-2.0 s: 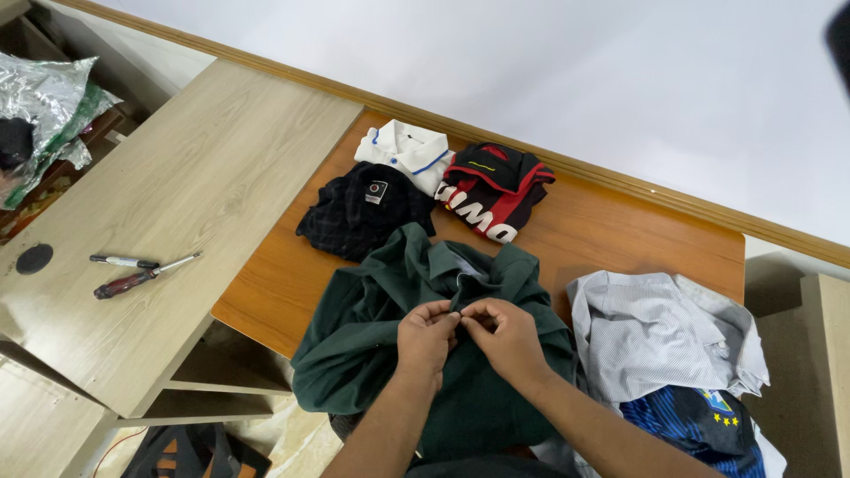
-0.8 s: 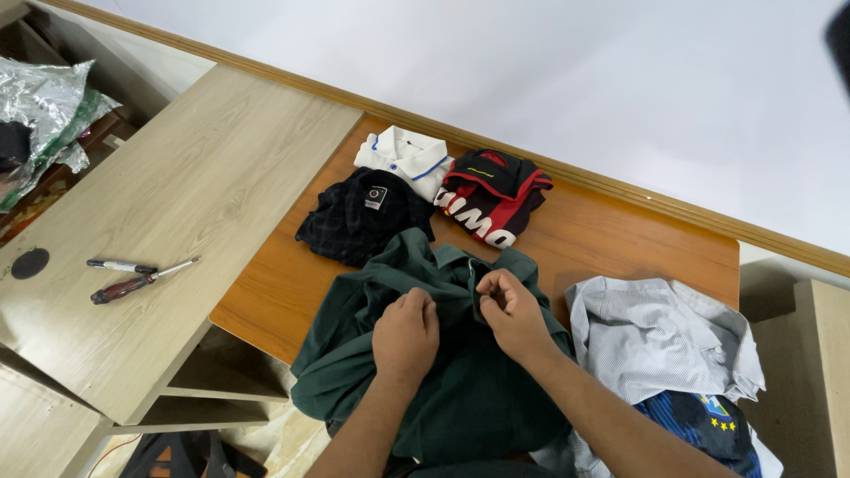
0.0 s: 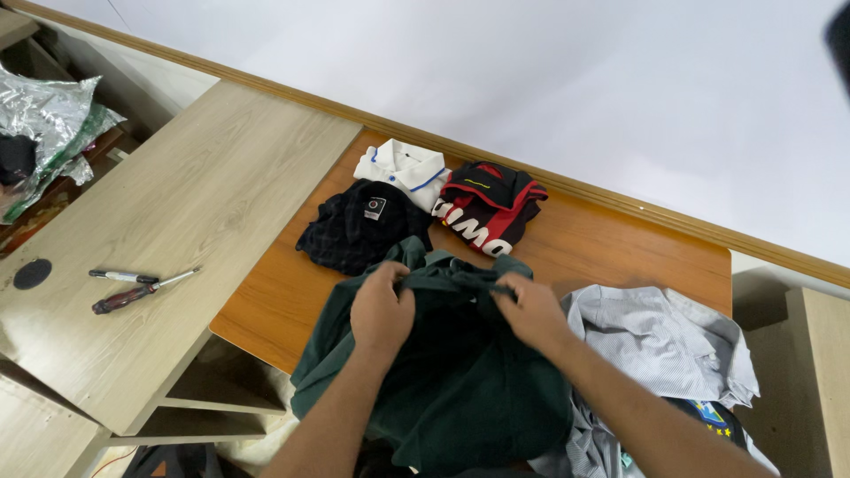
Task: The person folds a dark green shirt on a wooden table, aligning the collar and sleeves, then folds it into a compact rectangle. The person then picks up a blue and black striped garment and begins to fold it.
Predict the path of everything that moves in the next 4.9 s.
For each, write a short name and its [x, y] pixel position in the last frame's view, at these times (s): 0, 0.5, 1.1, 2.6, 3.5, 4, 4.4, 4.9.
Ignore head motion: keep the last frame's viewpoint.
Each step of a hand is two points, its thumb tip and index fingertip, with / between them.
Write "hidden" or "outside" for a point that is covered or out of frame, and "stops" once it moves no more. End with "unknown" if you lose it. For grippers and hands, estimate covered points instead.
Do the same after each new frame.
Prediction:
left hand: [405, 290]/[405, 273] [427, 223]/[434, 221] [474, 323]/[459, 344] [467, 329]/[460, 329] [463, 322]/[463, 328] [459, 317]/[462, 329] [468, 323]/[470, 328] [463, 318]/[464, 322]
right hand: [494, 293]/[494, 295] [516, 231]/[528, 228] [496, 291]/[497, 317] [475, 327]/[481, 323] [478, 325]/[473, 317] [471, 331]/[467, 321] [471, 332]/[471, 326] [472, 321]/[471, 318]

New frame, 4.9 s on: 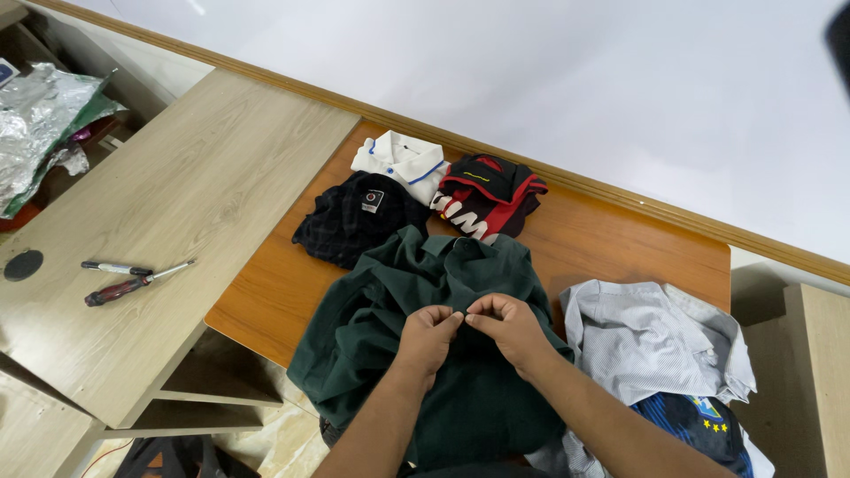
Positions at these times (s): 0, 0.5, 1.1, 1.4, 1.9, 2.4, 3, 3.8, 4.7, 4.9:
left hand: [460, 313]/[462, 318] [461, 311]/[465, 318] [469, 318]/[468, 316] [470, 318]/[470, 310] [453, 304]/[451, 295] [443, 268]/[446, 258] [454, 298]/[449, 293] [462, 328]/[463, 316] [468, 331]/[470, 320] [468, 332]/[471, 321]
right hand: [470, 316]/[468, 313] [468, 319]/[471, 316] [474, 309]/[478, 312] [482, 311]/[481, 308] [469, 312]/[481, 289] [510, 239]/[516, 244] [491, 305]/[488, 313] [476, 328]/[470, 316] [480, 328]/[482, 328] [478, 323]/[476, 327]

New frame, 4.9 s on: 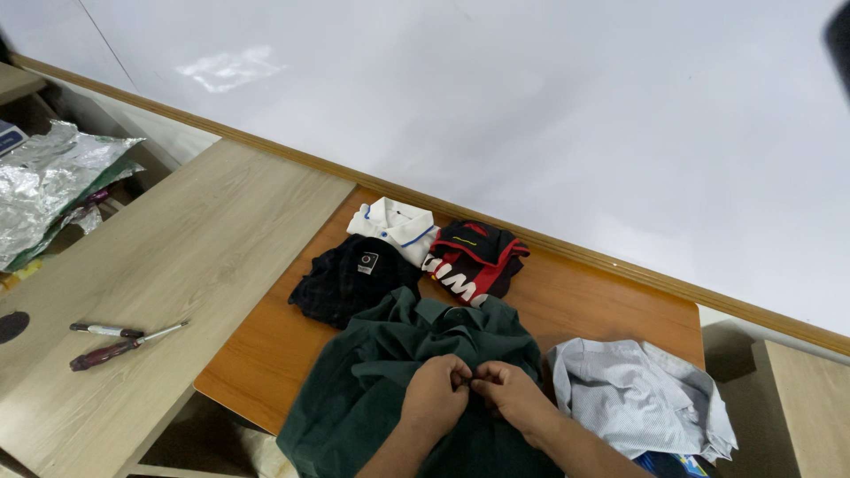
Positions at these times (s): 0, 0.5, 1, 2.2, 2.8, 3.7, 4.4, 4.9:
left hand: [462, 392]/[465, 380] [464, 385]/[467, 373] [468, 389]/[469, 377] [470, 378]/[462, 379] [476, 371]/[466, 375] [466, 369]/[458, 368] [464, 366]/[455, 351] [475, 380]/[469, 356]
right hand: [471, 382]/[470, 387] [477, 369]/[476, 381] [475, 383]/[473, 386] [474, 384]/[475, 387] [473, 381]/[476, 382] [469, 379]/[472, 376] [473, 377]/[472, 366] [475, 369]/[478, 373]

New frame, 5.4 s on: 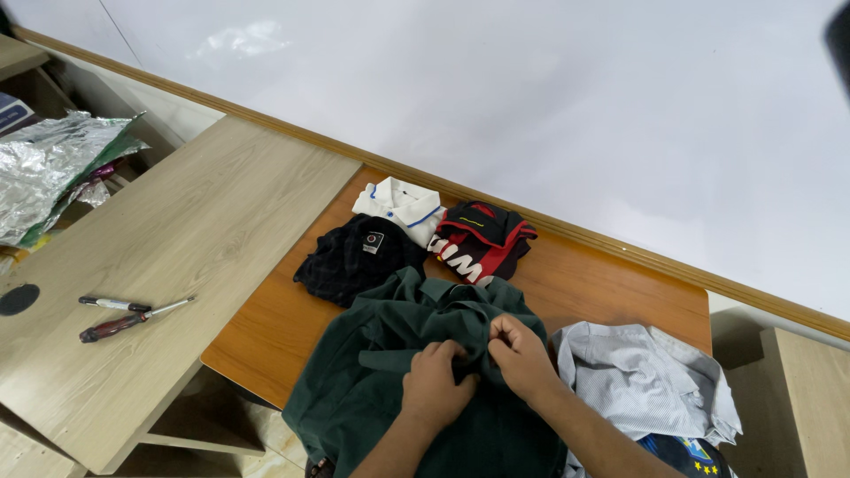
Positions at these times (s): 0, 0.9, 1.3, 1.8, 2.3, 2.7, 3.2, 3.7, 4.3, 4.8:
dark green shirt: [424, 382] [446, 371] [447, 373] [454, 361] [432, 376] [428, 375] stops
left hand: [466, 379]/[463, 358] [434, 280]/[426, 269] [426, 302]/[432, 282] [403, 276]/[413, 271] [418, 305]/[419, 301] [448, 299]/[439, 295] [474, 362]/[476, 348] [455, 363]/[446, 359] [450, 362]/[448, 355] [462, 324]/[452, 328]
right hand: [492, 343]/[493, 345] [525, 256]/[528, 259] [528, 268]/[539, 271] [551, 254]/[551, 259] [522, 282]/[514, 291] [521, 292]/[506, 264] [515, 281]/[509, 286] [527, 271]/[518, 278] [526, 272]/[523, 279] [504, 305]/[504, 307]

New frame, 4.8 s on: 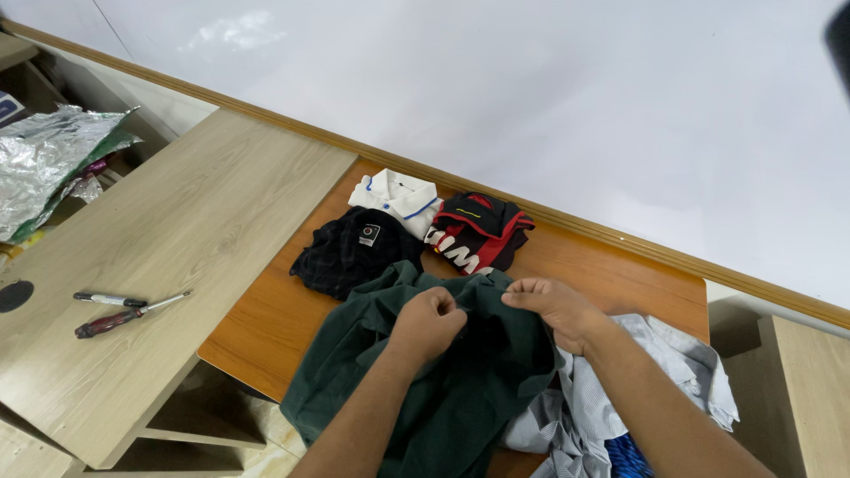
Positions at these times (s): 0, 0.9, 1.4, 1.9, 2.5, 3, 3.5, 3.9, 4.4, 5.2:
left hand: [461, 318]/[451, 322] [467, 313]/[460, 308] [481, 343]/[468, 342] [472, 341]/[459, 340] [475, 337]/[468, 338] [472, 339]/[466, 339] [473, 336]/[467, 341] [470, 332]/[472, 338] [481, 336]/[475, 338] [473, 333]/[476, 338]
right hand: [504, 298]/[504, 301] [503, 329]/[498, 326] [488, 337]/[478, 329] [480, 339]/[476, 341] [482, 335]/[475, 336] [482, 338]/[479, 343] [483, 343]/[474, 339] [481, 340]/[478, 338] [480, 341]/[482, 337] [484, 335]/[483, 334]

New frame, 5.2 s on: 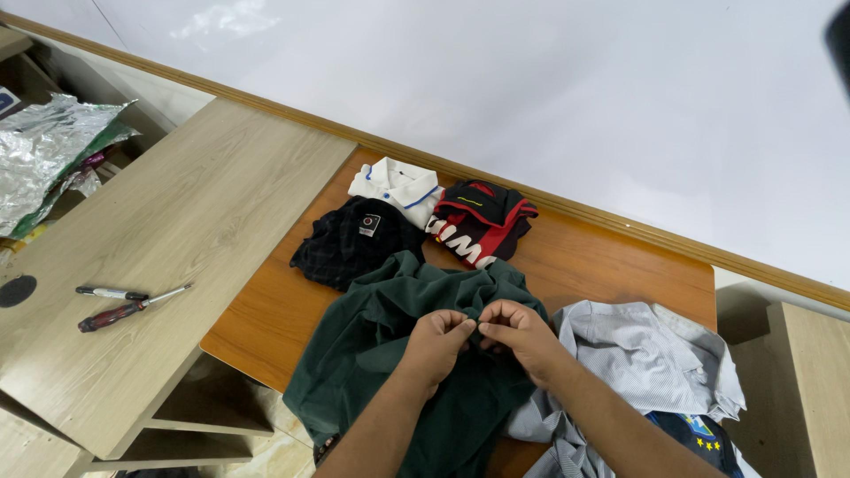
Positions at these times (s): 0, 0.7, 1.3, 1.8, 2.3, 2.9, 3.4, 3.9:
left hand: [472, 323]/[475, 328] [480, 333]/[472, 329] [467, 336]/[467, 327] [465, 301]/[439, 292] [455, 277]/[453, 257] [426, 257]/[423, 258] [467, 294]/[452, 293] [486, 315]/[485, 305]
right hand: [484, 324]/[482, 323] [483, 326]/[489, 325] [505, 299]/[501, 300] [492, 309]/[488, 306] [525, 261]/[523, 257] [520, 282]/[527, 291] [497, 299]/[489, 293] [486, 305]/[482, 302]

